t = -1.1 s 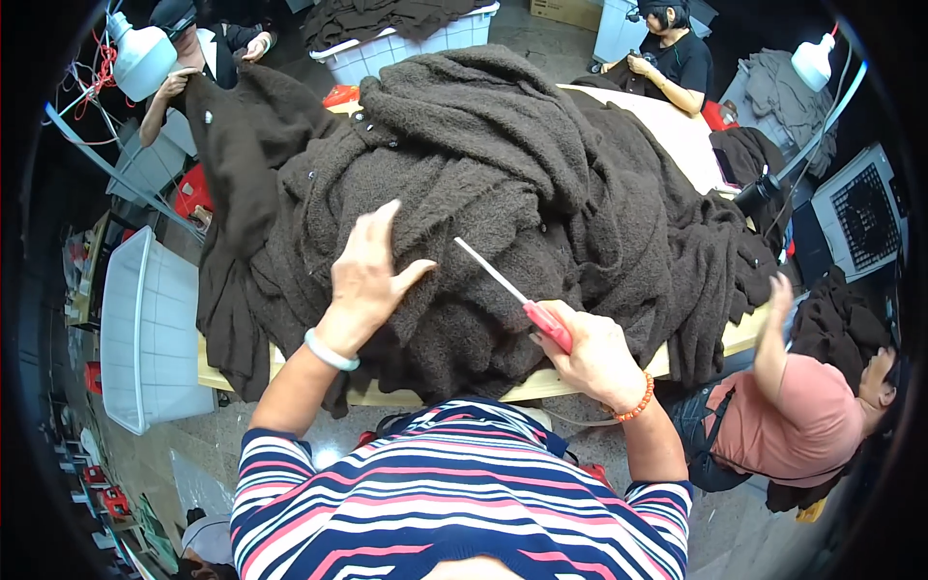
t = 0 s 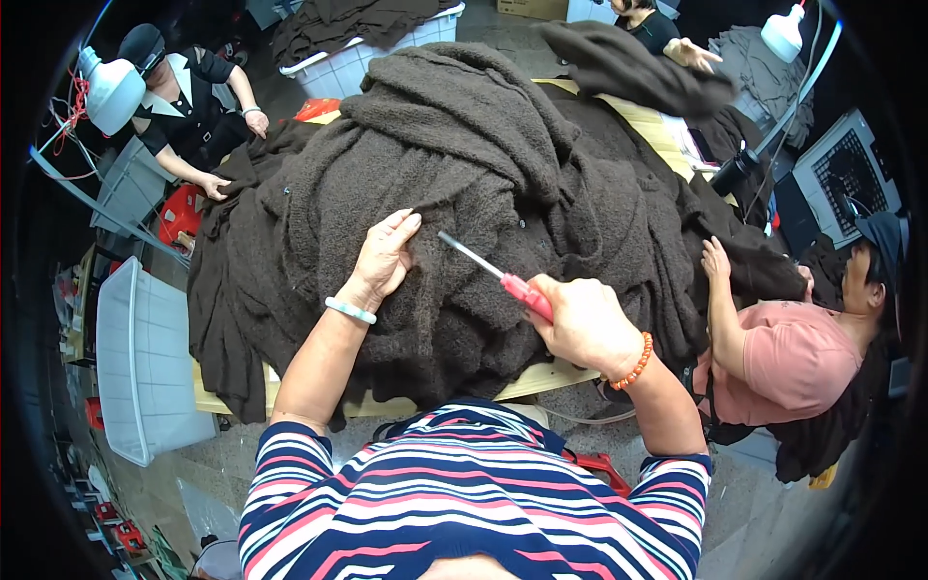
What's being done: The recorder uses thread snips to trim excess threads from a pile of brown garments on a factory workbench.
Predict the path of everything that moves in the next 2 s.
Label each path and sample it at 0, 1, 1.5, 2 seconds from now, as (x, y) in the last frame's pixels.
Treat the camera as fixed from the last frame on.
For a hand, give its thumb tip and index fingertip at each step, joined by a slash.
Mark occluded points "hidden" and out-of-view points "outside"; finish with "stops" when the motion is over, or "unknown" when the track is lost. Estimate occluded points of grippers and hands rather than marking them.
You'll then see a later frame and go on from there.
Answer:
red-handled tool with metal shaft: (509, 283) (528, 309) (504, 318) (508, 296)
left hand: (416, 220)/(423, 211) (444, 249)/(448, 235) (419, 239)/(430, 234) (423, 236)/(435, 234)
right hand: (532, 315)/(537, 295) (545, 340)/(551, 323) (532, 341)/(536, 326) (530, 327)/(539, 315)

